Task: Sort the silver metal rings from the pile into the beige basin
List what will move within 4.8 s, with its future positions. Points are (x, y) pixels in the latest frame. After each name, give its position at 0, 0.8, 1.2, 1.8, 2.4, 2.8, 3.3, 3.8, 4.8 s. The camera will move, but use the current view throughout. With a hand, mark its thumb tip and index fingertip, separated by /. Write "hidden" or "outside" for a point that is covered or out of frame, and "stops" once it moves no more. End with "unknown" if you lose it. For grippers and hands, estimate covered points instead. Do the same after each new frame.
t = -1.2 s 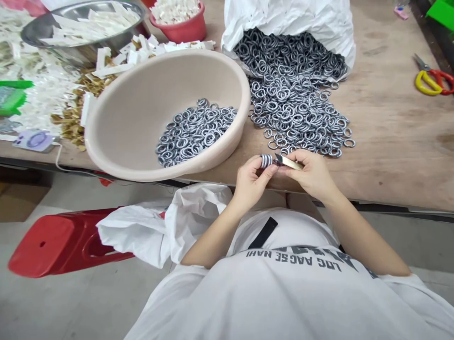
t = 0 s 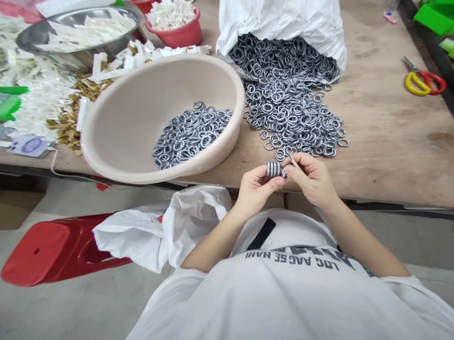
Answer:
small knife with cream handle and dark blade: (295, 163) (297, 165) (286, 177) (290, 174) (286, 183) (294, 173) stops
left hand: (285, 181)/(284, 173) (289, 191)/(285, 188) (280, 184)/(279, 178) (279, 188)/(280, 185) (278, 185)/(278, 184) (279, 191)/(277, 192) (278, 189)/(280, 186) stops
right hand: (286, 167)/(283, 167) (285, 167)/(287, 172) (284, 183)/(285, 182) (286, 180)/(286, 185) (283, 188)/(287, 194) (287, 179)/(289, 180) (282, 180)/(282, 178) (282, 179)/(286, 176) (284, 176)/(285, 177)

